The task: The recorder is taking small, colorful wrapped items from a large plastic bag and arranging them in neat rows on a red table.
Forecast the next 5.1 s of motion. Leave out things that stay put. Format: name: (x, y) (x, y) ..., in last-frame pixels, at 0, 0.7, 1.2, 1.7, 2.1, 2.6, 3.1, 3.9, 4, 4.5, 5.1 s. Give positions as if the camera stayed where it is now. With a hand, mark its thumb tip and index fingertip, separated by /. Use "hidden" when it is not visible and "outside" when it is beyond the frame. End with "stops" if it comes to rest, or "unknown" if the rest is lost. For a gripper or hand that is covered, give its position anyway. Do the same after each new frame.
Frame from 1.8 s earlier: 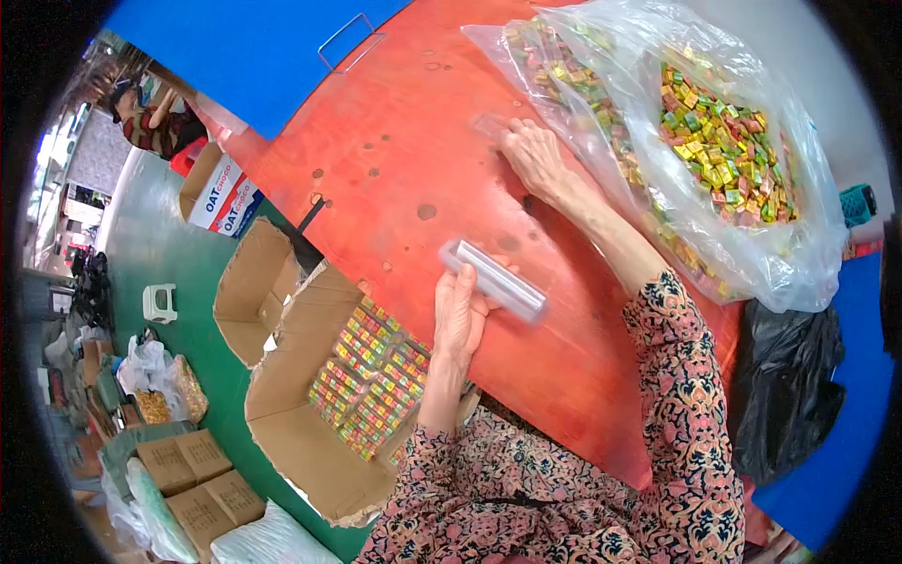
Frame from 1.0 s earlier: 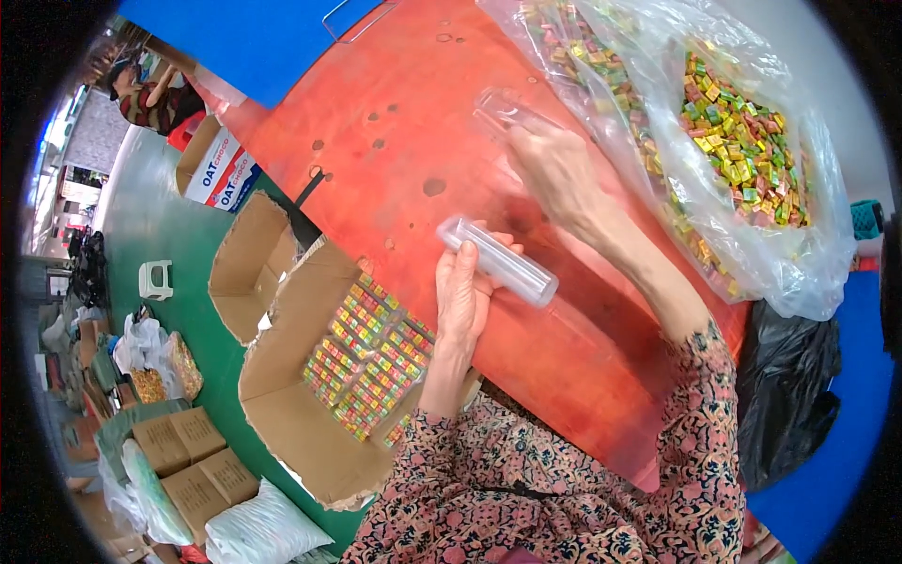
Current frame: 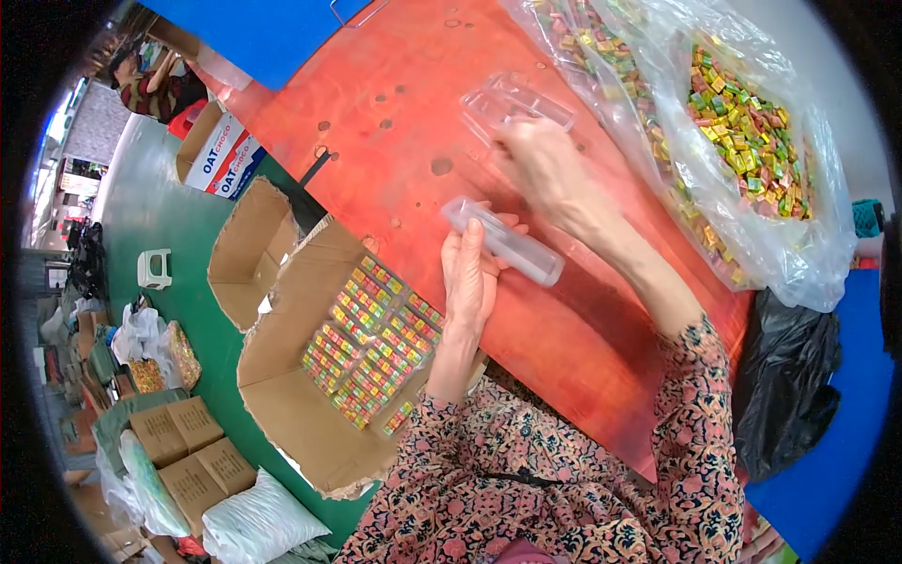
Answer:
stack of clear plastic trays: (503, 241) (493, 246) (448, 253) (455, 267) (406, 265) (452, 271) (503, 270) (520, 286) (511, 278) (535, 287) (516, 296)
clear plastic tray: hidden hidden hidden hidden hidden hidden (584, 175) (604, 185) stops
clear plastic tray: hidden hidden hidden hidden hidden hidden hidden (538, 257) (581, 204) (589, 210) (589, 210)
left hand: (472, 220)/(488, 204) (460, 222)/(477, 207) (408, 230)/(426, 222) (423, 245)/(436, 228) (363, 251)/(384, 235) (433, 259)/(439, 232) (482, 246)/(490, 228) (506, 256)/(512, 235) (493, 250)/(500, 233) (518, 258)/(523, 240) (496, 262)/(502, 245)
right hand: (504, 149)/(515, 158) (498, 243)/(514, 250) (445, 180)/(452, 175) (468, 274)/(473, 272) (415, 208)/(428, 206) (470, 290)/(473, 292) (604, 196)/(605, 190) (563, 274)/(568, 274) (586, 240)/(594, 238) (559, 285)/(573, 279) (549, 283)/(551, 286)

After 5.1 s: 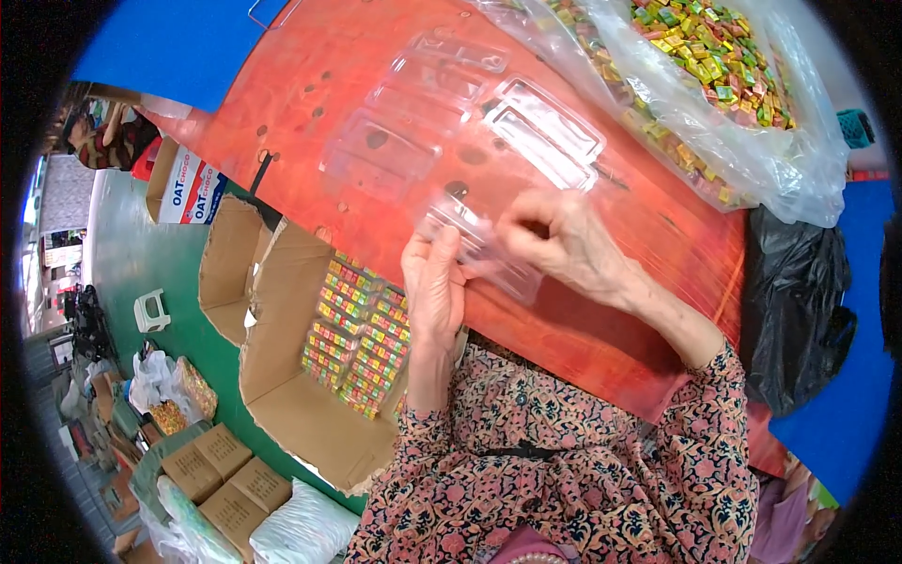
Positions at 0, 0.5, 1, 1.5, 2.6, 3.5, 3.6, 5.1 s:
stack of clear plastic trays: (476, 257) (479, 256) (457, 267) (459, 263) hidden hidden hidden hidden
clear plastic tray: (552, 118) (552, 118) (552, 118) (552, 118) (547, 116) (584, 111) stops
clear plastic tray: (540, 147) (540, 147) (540, 147) (540, 147) (529, 143) (564, 131) stops
clear plastic tray: (486, 226) (513, 168) stops
clear plastic tray: hidden hidden (466, 218) (486, 205) (496, 198) (532, 179) stops
clear plastic tray: hidden hidden hidden hidden (475, 220) (517, 201) stops
large plastic bag of colorful candies: (691, 73) (691, 73) (691, 73) (691, 73) (691, 73) (691, 73) (691, 73) (703, 48)
left hand: (446, 225)/(453, 205) (452, 232)/(457, 214) (430, 242)/(433, 221) (438, 249)/(437, 227) (526, 239)/(508, 177) (528, 204)/(515, 144) (533, 191)/(526, 131) (597, 47)/outside
right hand: (508, 236)/(512, 238) (509, 216)/(509, 202) (488, 239)/(500, 237) (475, 292)/(482, 272) (534, 181)/(542, 133) (592, 133)/(608, 92) (614, 115)/(632, 79) outside

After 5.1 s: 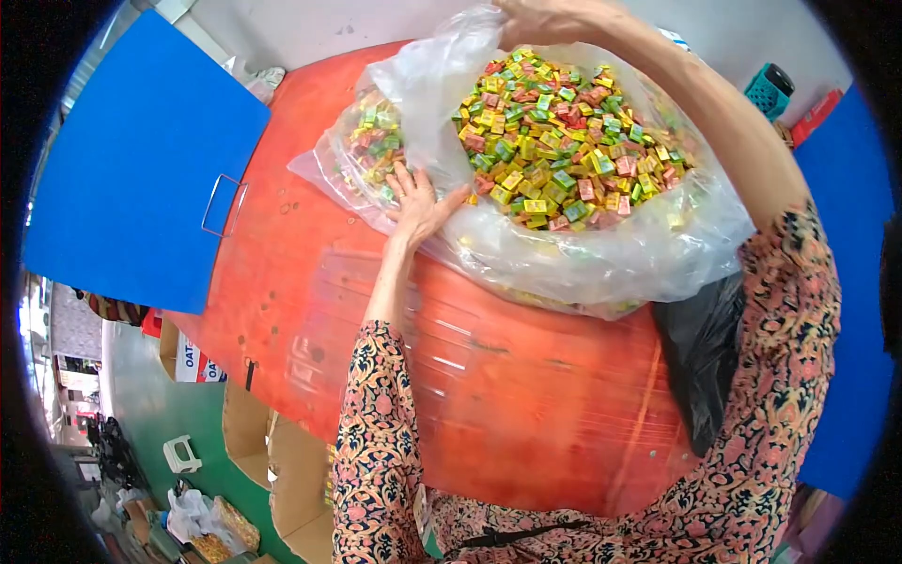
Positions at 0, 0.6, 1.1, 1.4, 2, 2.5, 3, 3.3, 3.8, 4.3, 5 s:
handful of colorful wrapped candies: hidden hidden hidden hidden hidden hidden hidden (517, 107) (509, 151) (529, 353) (529, 350)
left hand: (470, 194)/(411, 160) (469, 204)/(424, 154) (473, 209)/(425, 156) (473, 203)/(435, 157) (460, 197)/(428, 161) (514, 199)/(457, 162) (538, 126)/(515, 119) (513, 111)/(507, 108) (489, 144)/(500, 129) (527, 344)/(524, 326) (513, 334)/(524, 319)
right hand: (497, 36)/(513, 31) outside (480, 53)/(488, 60) (465, 81)/(479, 92) (581, 157)/(584, 100) (558, 140)/(570, 91) (525, 89)/(535, 84) (518, 94)/(524, 107) (518, 133)/(511, 115) (541, 324)/(533, 327) (533, 322)/(530, 321)

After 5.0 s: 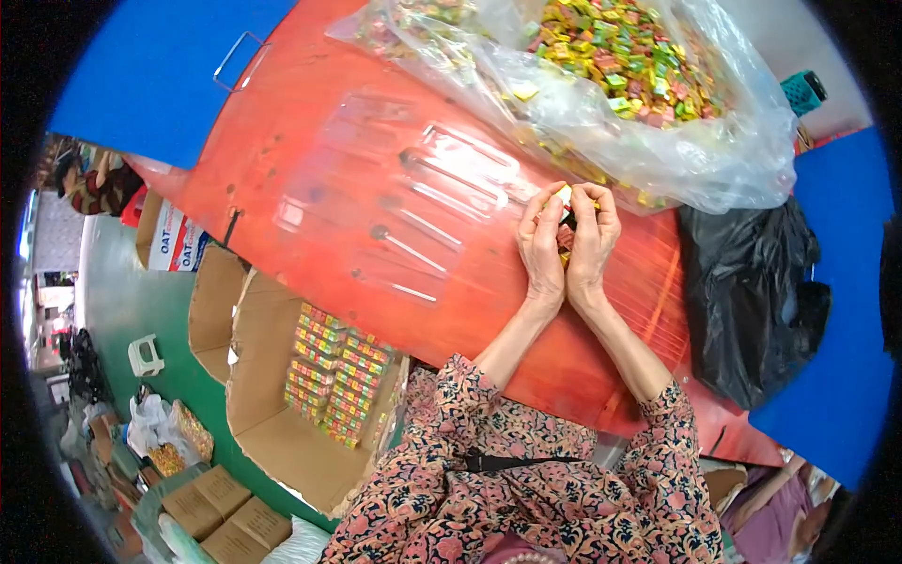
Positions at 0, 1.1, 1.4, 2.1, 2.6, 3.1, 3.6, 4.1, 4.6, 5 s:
handful of colorful wrapped candies: (567, 223) (525, 219) (491, 223) (422, 227) (398, 230) stops
red wrapped candy: hidden hidden hidden hidden (379, 104) (368, 107) (364, 107) (363, 111) (360, 107) (358, 101)
left hand: (555, 202)/(565, 192) (489, 184)/(520, 171) (454, 191)/(485, 177) (381, 206)/(399, 183) (358, 219)/(382, 193) stops
right hand: (579, 192)/(573, 193) (577, 180)/(568, 167) (512, 204)/(501, 187) (409, 190)/(396, 180) (399, 89)/(404, 82) (388, 95)/(393, 91) (404, 105)/(398, 95) (402, 105)/(388, 103) (396, 105)/(385, 100) (399, 97)/(395, 92)

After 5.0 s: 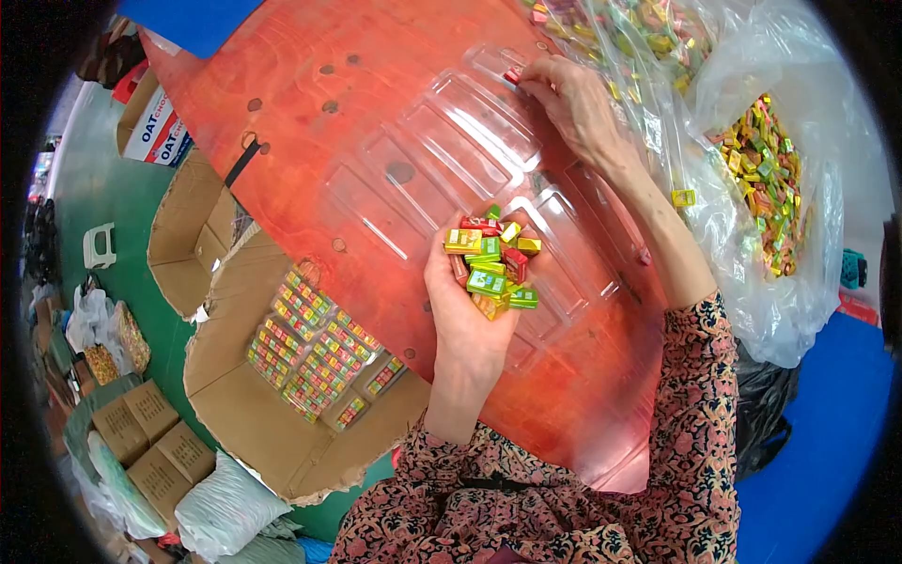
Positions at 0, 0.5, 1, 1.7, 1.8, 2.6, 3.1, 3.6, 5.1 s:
handful of colorful wrapped candies: (490, 262) (490, 265) (480, 265) (492, 271) (485, 271) (480, 267) (466, 265) stops
yellow wrapped candy: hidden hidden hidden (590, 110) (549, 93) (516, 82) stops
red wrapped candy: (644, 255) (644, 255) (644, 255) (644, 255) (644, 255) (644, 255) (644, 255) (653, 254) (530, 90)
left hand: (437, 225)/(488, 208) (447, 226)/(491, 215) (435, 229)/(475, 212) (451, 233)/(491, 216) (445, 233)/(484, 216) (441, 231)/(480, 214) (421, 230)/(466, 208) (441, 233)/(478, 214) (431, 233)/(471, 211)
right hand: (532, 83)/(527, 74) (517, 75)/(518, 63) (584, 76)/(581, 63) (605, 121)/(602, 109) (569, 95)/(565, 89) (547, 78)/(547, 69) (643, 228)/(644, 209) (661, 266)/(665, 248) (548, 90)/(551, 86)

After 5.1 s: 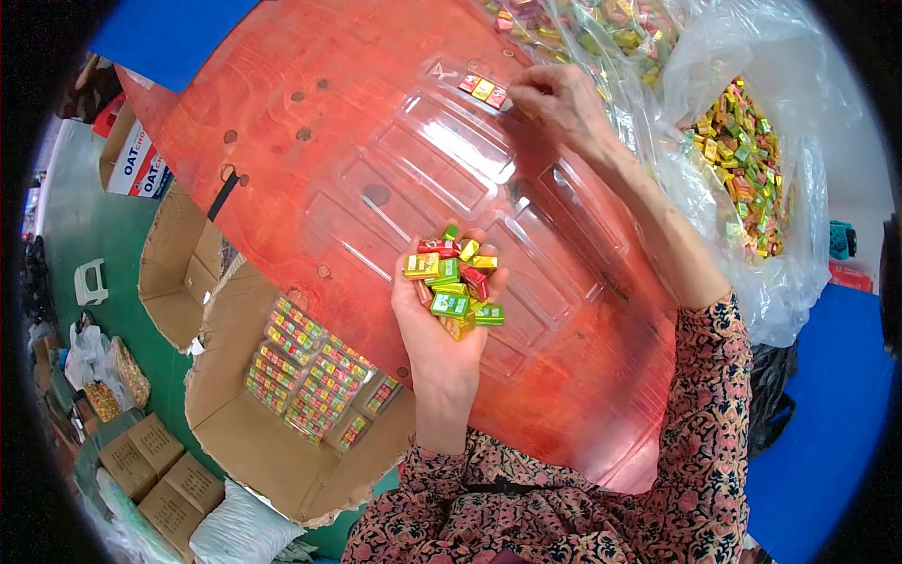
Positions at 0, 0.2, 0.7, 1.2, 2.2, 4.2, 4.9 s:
handful of colorful wrapped candies: (454, 281) (456, 281) (456, 280) (457, 280) (481, 287) (451, 282) (452, 278)
yellow wrapped candy: hidden (529, 94) (511, 107) (510, 110) (510, 111) (509, 109) (502, 111)
green wrapped candy: (451, 231) (451, 232) (453, 231) (452, 230) (482, 237) (455, 76) (455, 76)
left hand: (410, 252)/(448, 227) (410, 250)/(448, 225) (407, 248)/(448, 227) (409, 249)/(447, 227) (434, 243)/(476, 234) (405, 241)/(446, 214) (406, 240)/(450, 210)
right hand: (516, 97)/(519, 93) (525, 81)/(517, 82) (518, 102)/(525, 99) (514, 103)/(523, 100) (500, 243)/(485, 229) (527, 103)/(520, 78) (514, 125)/(511, 104)

